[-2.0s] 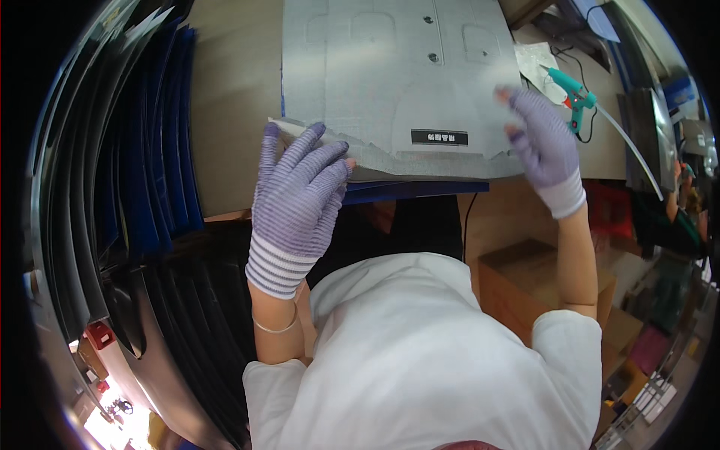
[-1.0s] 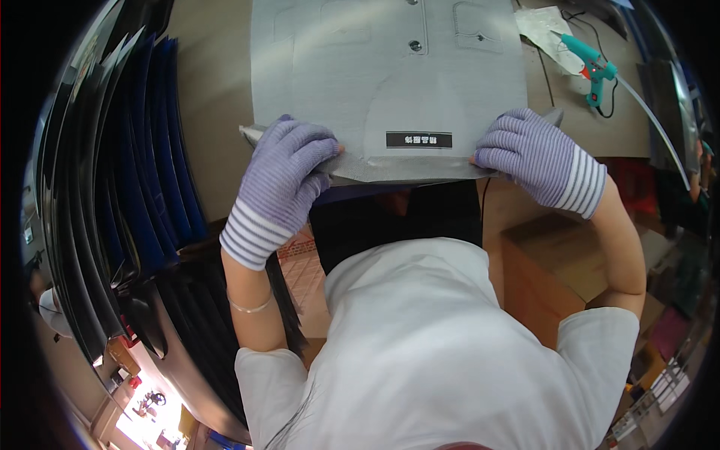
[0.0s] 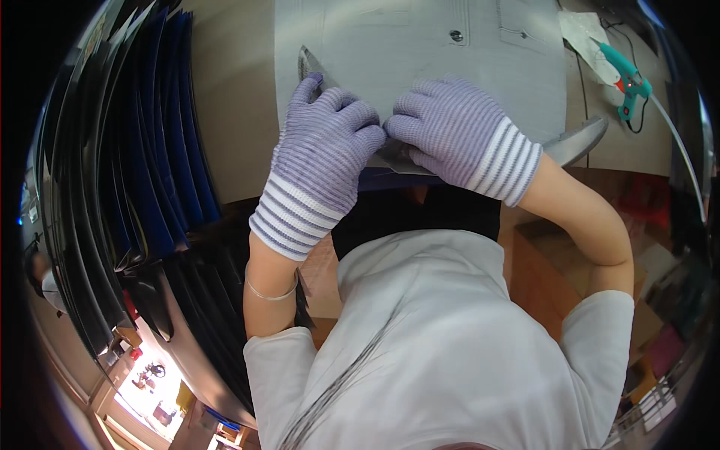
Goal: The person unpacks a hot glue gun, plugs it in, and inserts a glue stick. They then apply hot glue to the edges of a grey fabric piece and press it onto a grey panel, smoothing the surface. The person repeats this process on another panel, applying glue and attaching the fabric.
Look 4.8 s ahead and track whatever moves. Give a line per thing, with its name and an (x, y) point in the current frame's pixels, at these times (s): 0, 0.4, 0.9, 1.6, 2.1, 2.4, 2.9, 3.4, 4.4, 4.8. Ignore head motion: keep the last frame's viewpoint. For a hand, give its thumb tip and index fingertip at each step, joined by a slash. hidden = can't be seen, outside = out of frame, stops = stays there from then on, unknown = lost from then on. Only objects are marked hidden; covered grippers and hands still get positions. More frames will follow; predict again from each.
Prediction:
grey shirt-print panel with collar: (425, 62) (420, 63) (402, 52) (413, 51) (409, 54) (422, 47) (426, 42) (406, 71) (432, 43) (435, 23)
left hand: (357, 145)/(374, 134) (357, 149)/(359, 104) (364, 153)/(348, 106) (359, 141)/(355, 104) (415, 168)/(412, 110) (420, 155)/(414, 114) (415, 146)/(417, 116) (377, 185)/(372, 160) (355, 152)/(369, 131) (380, 140)/(397, 125)
right hand: (413, 148)/(405, 132) (401, 162)/(399, 143) (418, 128)/(401, 111) (419, 146)/(400, 127) (460, 53)/(450, 32) (453, 95)/(436, 75) (430, 105)/(431, 88) (594, 230)/(582, 213) (542, 172)/(520, 155) (515, 141)/(507, 103)

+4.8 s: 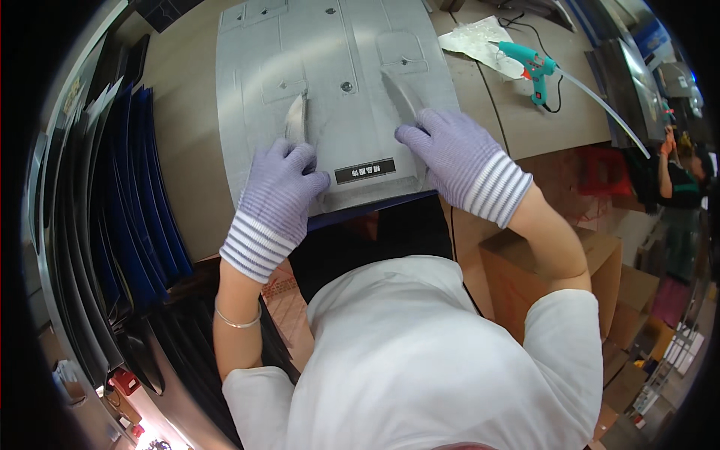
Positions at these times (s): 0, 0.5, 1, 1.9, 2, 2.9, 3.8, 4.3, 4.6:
grey shirt-print panel with collar: (335, 79) (330, 77) (330, 67) (318, 71) (319, 66) (314, 67) (319, 66) (312, 71) (311, 70)
left hand: (309, 187)/(320, 172) (315, 157)/(307, 121) (323, 119)/(312, 116) (348, 116)/(353, 100) (347, 117)/(352, 103) (335, 129)/(346, 108) (344, 120)/(350, 105) (337, 129)/(349, 110) (341, 126)/(352, 110)
right hand: (426, 159)/(410, 129) (404, 139)/(405, 108) (362, 113)/(377, 106) (408, 213)/(413, 213) (419, 191)/(423, 181) (332, 227)/(330, 216) (349, 269)/(343, 266) (581, 116)/(582, 110) (541, 81)/(544, 70)

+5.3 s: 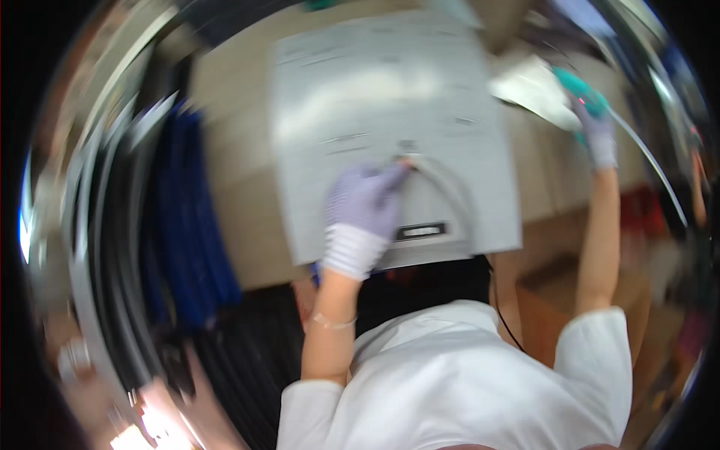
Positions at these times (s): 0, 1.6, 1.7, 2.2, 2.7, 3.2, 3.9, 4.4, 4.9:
grey shirt-print panel with collar: (394, 126) (406, 127) (405, 128) (404, 126) (378, 167) (378, 167) (369, 183) (383, 173) (382, 172)
teal hot glue gun with glue stick: (583, 93) (583, 104) (586, 104) (592, 103) (530, 155) (432, 212) (422, 220) (439, 181) (461, 165)
left hand: (393, 188)/(406, 171) (343, 215)/(333, 189) (341, 216)/(331, 189) (338, 214)/(331, 190) (648, 233)/(667, 193) (521, 348)/(530, 329) (311, 257)/(305, 238) (343, 210)/(338, 182) (343, 213)/(347, 191)
right hand: (575, 100)/(574, 96) (573, 104)/(581, 116) (575, 104)/(582, 116) (584, 107)/(582, 109) (525, 152)/(533, 130) (443, 226)/(453, 195) (425, 243)/(442, 211) (438, 202)/(461, 181) (462, 184)/(479, 169)

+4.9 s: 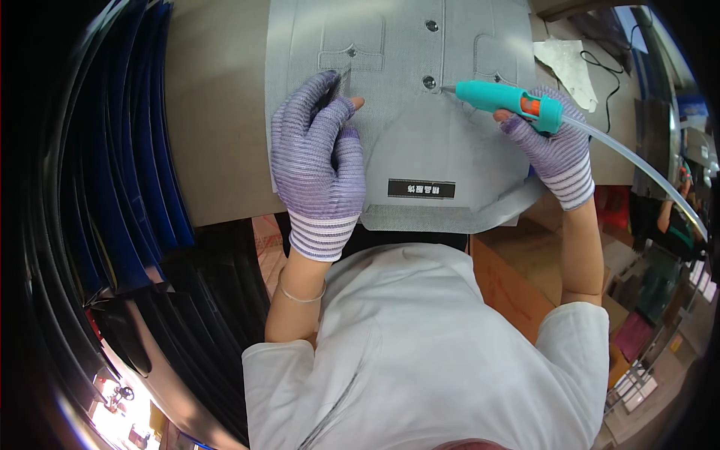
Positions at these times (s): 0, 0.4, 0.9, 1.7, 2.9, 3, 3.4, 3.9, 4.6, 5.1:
grey shirt-print panel with collar: (405, 85) (415, 81) (443, 46) (452, 44) (500, 54) (500, 54) (429, 48) (420, 51) (412, 56) (403, 50)
teal hot glue gun with glue stick: (511, 102) (531, 108) (595, 97) (598, 102) (606, 98) (597, 95) (594, 96) (597, 97) (596, 96) (607, 100)
left hand: (342, 129)/(353, 101) (342, 129)/(356, 103) (331, 118)/(345, 93) (333, 118)/(350, 92) (556, 204)/(604, 183) (448, 140)/(487, 91) (283, 116)/(264, 83) (291, 112)/(275, 81) (295, 112)/(278, 80) (275, 114)/(257, 81)
right hand: (494, 122)/(512, 112) (515, 120)/(534, 115) (589, 96)/(590, 100) (588, 102)/(589, 107) (601, 99)/(597, 101) (588, 95)/(587, 100) (585, 97)/(586, 98) (587, 98)/(587, 100) (588, 97)/(588, 99) (600, 104)/(596, 100)

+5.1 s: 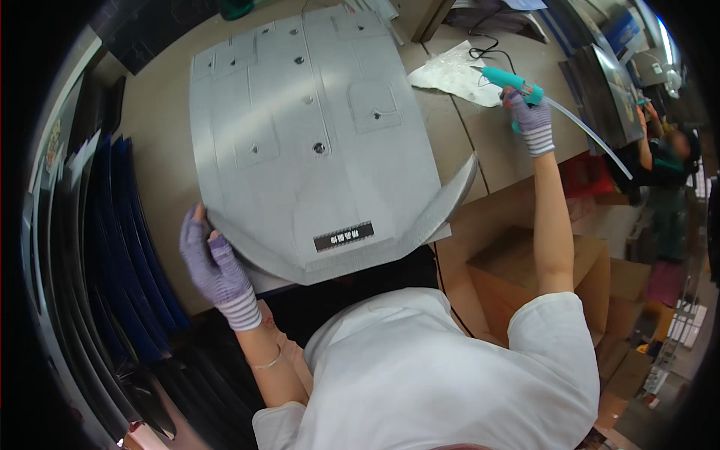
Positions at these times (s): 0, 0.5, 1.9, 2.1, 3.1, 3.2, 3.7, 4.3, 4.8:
teal hot glue gun with glue stick: (514, 82) (550, 98) (571, 113) (575, 116) (583, 134) (584, 131) (589, 137) (547, 92) (544, 104)
glue-stained white paper scrap: (453, 74) (476, 75) (534, 141) stops
left hand: (214, 229)/(196, 208) (435, 77)/(431, 66) (430, 60)/(418, 52) (431, 53)/(423, 45) (482, 126)/(475, 116) (480, 141)/(478, 130) (514, 117)/(497, 102) (464, 68)/(460, 61) (466, 67)/(458, 51)
right hand: (508, 90)/(505, 88) (527, 104)/(524, 103) (542, 118)/(543, 117) (547, 122)/(548, 121) (557, 138)/(554, 136) (557, 136)/(554, 133) (561, 141)/(559, 139) (520, 94)/(521, 95) (529, 122)/(536, 98)

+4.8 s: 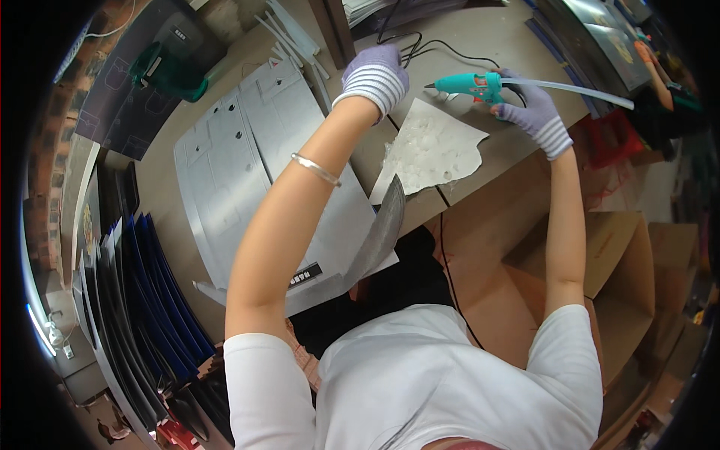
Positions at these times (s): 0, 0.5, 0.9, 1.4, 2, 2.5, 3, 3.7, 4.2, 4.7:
grey shirt-print panel with collar: (261, 180) (261, 180) (261, 180) (261, 180) (261, 180) (261, 180) (261, 180) (280, 213) (286, 199) (290, 209)
teal hot glue gun with glue stick: (472, 87) (473, 87) (473, 87) (473, 87) (473, 87) (483, 83) (472, 83) (451, 88) stops
glue-stained white paper scrap: (432, 150) (440, 159) (457, 113) (490, 151) (439, 161) (453, 139) (426, 104) stops
left hand: (402, 74)/(392, 59) (407, 130)/(395, 114) (421, 95)/(408, 80) (444, 157)/(424, 126) (390, 217)/(406, 192) (447, 189)/(448, 156) (430, 276)/(422, 237) (265, 321)/(216, 298) (269, 311)/(254, 295) (286, 307)/(278, 297)
right hand: (491, 108)/(496, 75) (521, 129)/(525, 116) (521, 139)/(520, 130) (498, 156)/(493, 144) (526, 132)/(532, 133) (496, 95)/(494, 79) (471, 98)/(478, 85) (431, 234)/(418, 195) (354, 243)/(338, 244) (347, 259)/(327, 259)

